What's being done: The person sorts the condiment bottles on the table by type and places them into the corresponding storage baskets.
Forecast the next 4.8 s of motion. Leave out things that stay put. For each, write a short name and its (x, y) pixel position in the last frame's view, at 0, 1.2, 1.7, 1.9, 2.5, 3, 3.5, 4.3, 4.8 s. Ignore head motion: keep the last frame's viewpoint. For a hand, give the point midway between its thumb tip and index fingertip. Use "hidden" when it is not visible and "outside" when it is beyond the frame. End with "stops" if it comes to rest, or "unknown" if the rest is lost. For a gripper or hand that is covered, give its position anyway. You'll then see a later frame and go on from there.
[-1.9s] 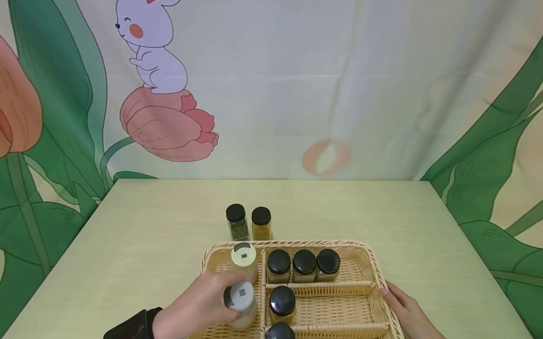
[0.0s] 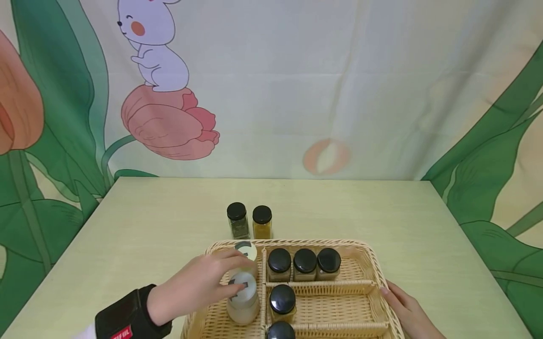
black-lidded jar of green herbs: (238, 220) (238, 220) (238, 220) (239, 220) (240, 221) (239, 219) (238, 208) (246, 198) (265, 213)
left hand: (246, 265) (242, 204) (242, 205) (241, 206) (240, 208) (240, 205) (239, 194) (247, 185) (266, 196)

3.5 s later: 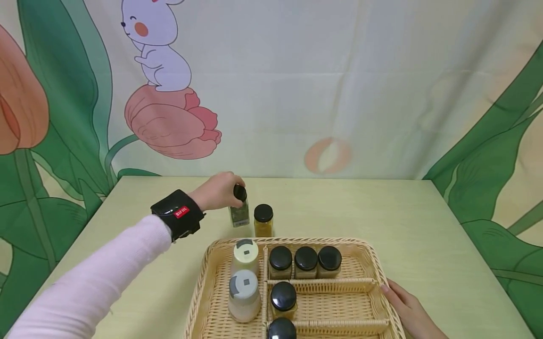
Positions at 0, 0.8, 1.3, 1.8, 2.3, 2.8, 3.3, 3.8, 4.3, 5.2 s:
black-lidded jar of green herbs: (239, 206) (248, 197) (267, 210) (291, 238) (314, 276) (324, 306) (337, 328) hidden hidden hidden
left hand: (241, 193) (248, 184) (267, 194) (287, 220) (307, 254) (321, 285) (326, 306) (332, 328) (334, 330) (332, 325)

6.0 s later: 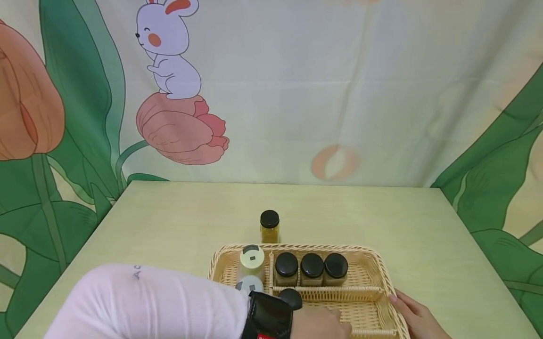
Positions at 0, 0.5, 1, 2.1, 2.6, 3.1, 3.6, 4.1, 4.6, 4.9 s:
left hand: (329, 331) (328, 331) (329, 313) (279, 221) (274, 212) (273, 215) (269, 216) stops

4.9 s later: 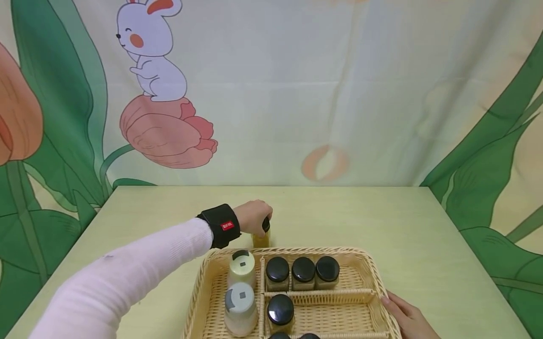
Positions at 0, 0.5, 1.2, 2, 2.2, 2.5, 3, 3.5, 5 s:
black-lidded jar of yellow spice: (261, 233) (262, 228) (267, 219) (284, 228) (289, 237) (299, 250) (311, 272) (316, 291) (312, 311)
left hand: (260, 222) (261, 215) (266, 205) (281, 213) (287, 220) (293, 231) (306, 251) (312, 269) (315, 288)

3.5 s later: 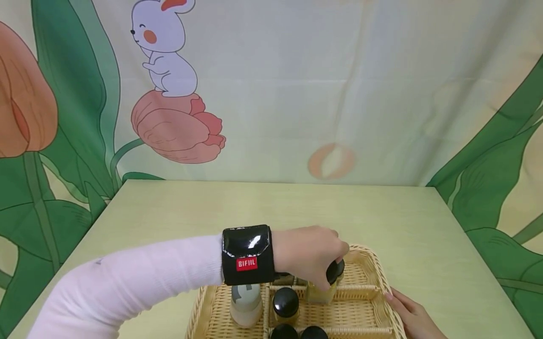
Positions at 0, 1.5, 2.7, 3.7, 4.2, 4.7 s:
black-lidded jar of yellow spice: (323, 284) (317, 304) (314, 309) stops
left hand: (319, 264) (321, 283) (317, 287) (316, 287) (316, 283) (295, 280)

